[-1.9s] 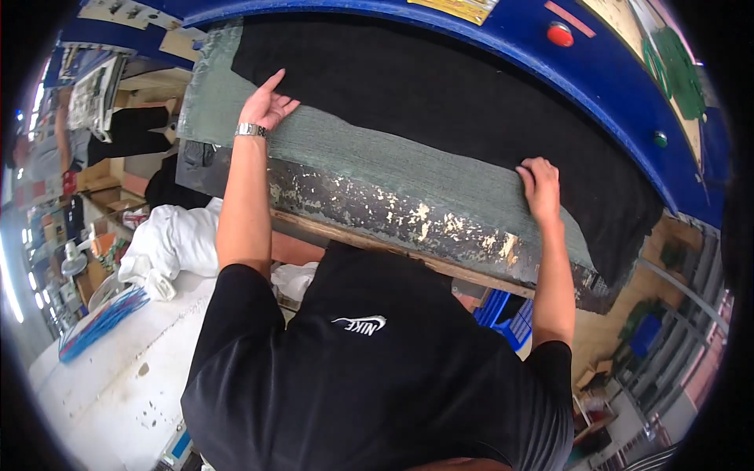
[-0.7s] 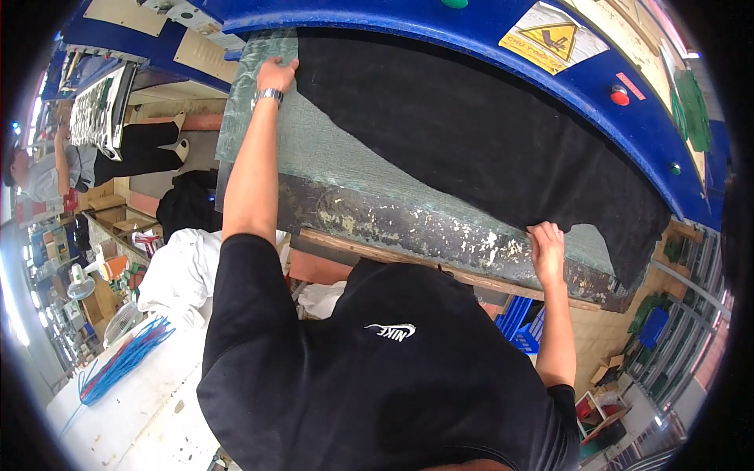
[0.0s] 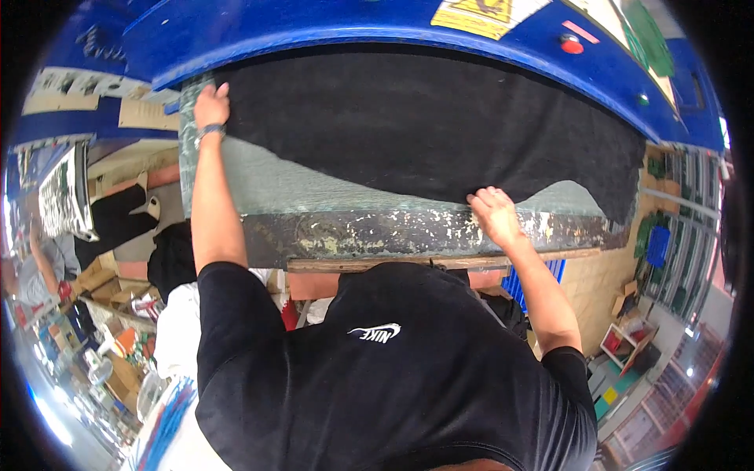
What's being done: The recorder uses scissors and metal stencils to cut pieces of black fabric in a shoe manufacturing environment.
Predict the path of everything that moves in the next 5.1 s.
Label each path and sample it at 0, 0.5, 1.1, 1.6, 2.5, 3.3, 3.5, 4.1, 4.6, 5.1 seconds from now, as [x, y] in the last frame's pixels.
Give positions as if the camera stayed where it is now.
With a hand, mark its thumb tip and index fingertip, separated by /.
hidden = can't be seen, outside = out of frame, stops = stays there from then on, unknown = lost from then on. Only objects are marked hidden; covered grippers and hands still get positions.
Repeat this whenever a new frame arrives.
large black fabric sheet: [424, 124] [414, 131] [467, 121] [468, 132] [457, 144] [450, 133] [440, 134] stops
left hand: [228, 82]/[218, 93] [200, 118]/[184, 117] [484, 193]/[484, 179] [537, 213]/[527, 215] [571, 226]/[564, 233] [576, 231]/[569, 247] [565, 231]/[557, 237] [420, 133]/[415, 106] [278, 155]/[261, 137] [324, 128]/[316, 103]
right hand: [478, 211]/[472, 200] [477, 221]/[483, 210] [609, 217]/[609, 226] [625, 193]/[625, 198] [626, 135]/[630, 143] [575, 124]/[580, 109] [529, 168]/[530, 142] [539, 133]/[554, 112] [315, 257]/[289, 227] [515, 137]/[527, 113]

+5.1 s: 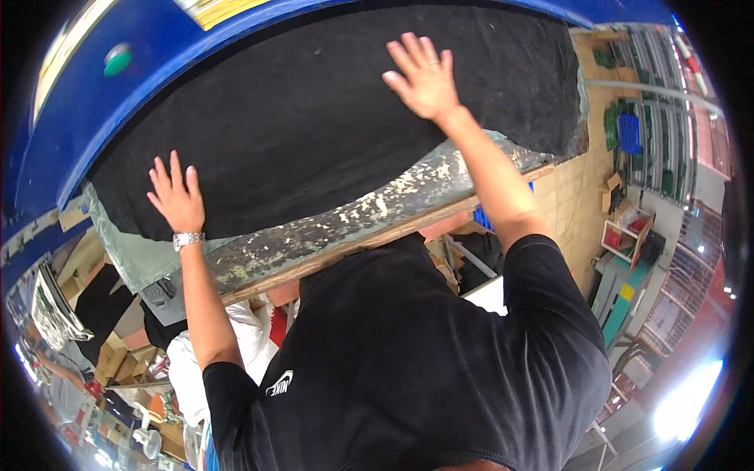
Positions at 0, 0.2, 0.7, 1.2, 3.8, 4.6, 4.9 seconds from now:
left hand: [191, 170]/[173, 152] [193, 171]/[173, 158] [445, 115]/[445, 87] [464, 133]/[465, 104] [358, 302]/[352, 294] [397, 337]/[395, 333] [357, 368]/[353, 368]
right hand: [387, 78]/[393, 46] [487, 74]/[501, 53] [542, 85]/[556, 74] [541, 57]/[553, 47] unknown

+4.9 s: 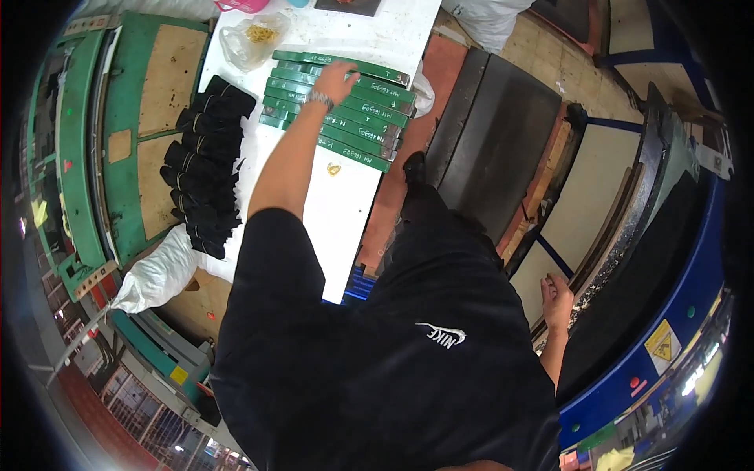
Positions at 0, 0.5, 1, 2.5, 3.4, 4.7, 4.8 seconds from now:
green metal cutting die: [344, 65] [353, 71] [342, 74] [625, 268] [634, 252] [610, 267] [610, 267]
green metal cutting die: [348, 84] [350, 80] [338, 87] [616, 269] [612, 244] [602, 250] [602, 250]
left hand: [359, 76]/[356, 68] [376, 76]/[364, 74] [350, 85]/[348, 76] [598, 287]/[600, 278] [655, 255]/[656, 252] [649, 198]/[655, 194] [648, 198]/[654, 193]
right hand: [545, 283]/[550, 277] [500, 318]/[505, 315] [482, 314]/[486, 313] [599, 314]/[603, 310] [599, 314]/[596, 312] [576, 321]/[586, 332] [576, 321]/[586, 333]

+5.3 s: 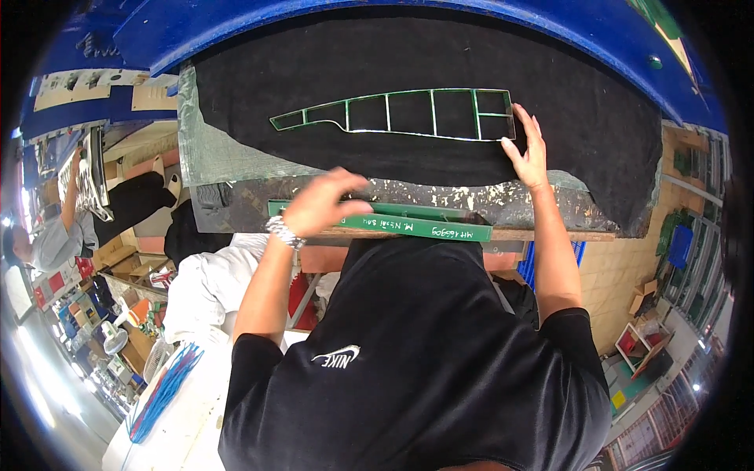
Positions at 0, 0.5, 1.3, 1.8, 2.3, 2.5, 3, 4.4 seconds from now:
green metal cutting die: [383, 221] [396, 205] [379, 45] [357, 73] [375, 81] [369, 86] [353, 102] [328, 59]
left hand: [364, 204]/[360, 183] [395, 222]/[392, 213] [306, 121]/[306, 103] [261, 109]/[262, 106] [268, 112]/[268, 108] [254, 114]/[254, 109] [233, 113]/[237, 109] [223, 111]/[229, 110]
right hand: [504, 138]/[514, 107] [538, 154]/[533, 140] [459, 117]/[472, 58] [415, 83]/[397, 42] [415, 95]/[399, 49] [428, 83]/[423, 47] [541, 89]/[537, 86] [526, 30]/[526, 14]

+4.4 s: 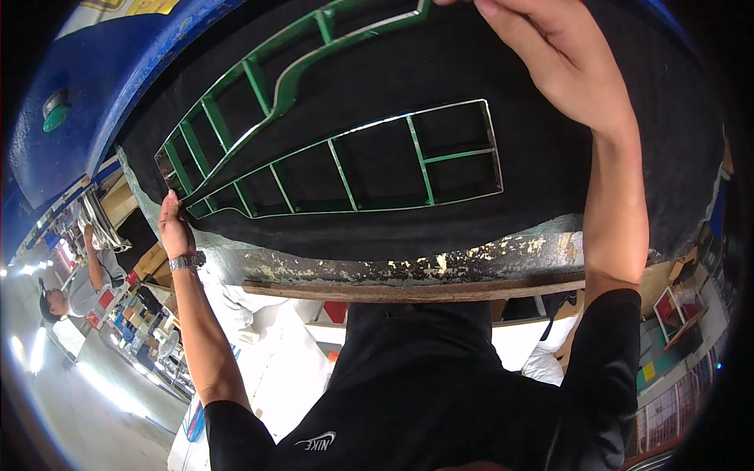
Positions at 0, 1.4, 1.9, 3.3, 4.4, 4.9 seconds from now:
green metal cutting die: [342, 173] [321, 164] [300, 167] stops
green metal cutting die: [242, 100] [247, 103] [283, 94] [241, 187] stops
sliding press table with green mat: [395, 268] [395, 268] [395, 268] [395, 268] [315, 194] [303, 113]
left hand: [170, 194]/[176, 187] [209, 203]/[193, 187] [170, 180]/[179, 174] [241, 259]/[243, 247] [307, 237]/[296, 225] [315, 152]/[305, 131]
right hand: [507, 12]/outside [487, 176]/[494, 128] [483, 90]/[473, 41] [567, 89]/[568, 67] [171, 250]/[178, 226] [450, 153]/[460, 127]

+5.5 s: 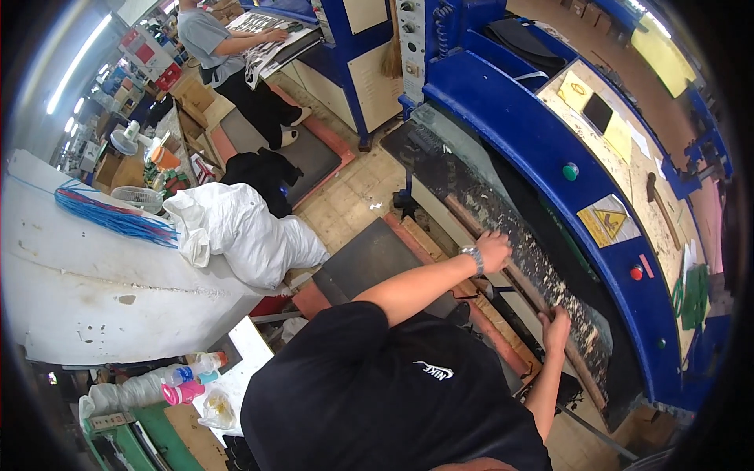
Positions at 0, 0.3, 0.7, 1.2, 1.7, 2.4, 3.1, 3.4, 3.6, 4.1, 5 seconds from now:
green metal cutting die: [543, 246] [543, 246] [517, 263] [498, 313] [496, 323] stops
green metal cutting die: [519, 220] [519, 220] [519, 220] [519, 220] [519, 220] [519, 220] [531, 218] [532, 278] [525, 293] stops
black cut fabric strip: hidden hidden hidden [509, 254] [532, 249] [450, 201] [421, 193] [421, 193] [421, 193] [421, 193] hidden
black cut fabric strip: hidden hidden hidden hidden hidden hidden hidden [520, 229] [526, 235] [484, 196] [423, 225]
sliding press table with green mat: [518, 241] [453, 290] stops
left hand: [503, 265]/[505, 256] [482, 258]/[481, 253] [458, 200]/[457, 203] [480, 222]/[466, 215] [540, 242]/[543, 233] [407, 263]/[409, 258] [443, 195]/[443, 188] [484, 194]/[477, 181] [498, 199]/[493, 190] [457, 160]/[454, 156] [359, 258]/[359, 257]
right hand: [544, 316]/[554, 309] [537, 300]/[548, 291] [512, 283]/[521, 286] [508, 355]/[517, 359] [529, 283]/[546, 269] [500, 124]/[496, 118] [535, 247]/[547, 206] [537, 307]/[552, 264] [526, 314]/[544, 276] [531, 249]/[533, 249] [473, 153]/[481, 147]

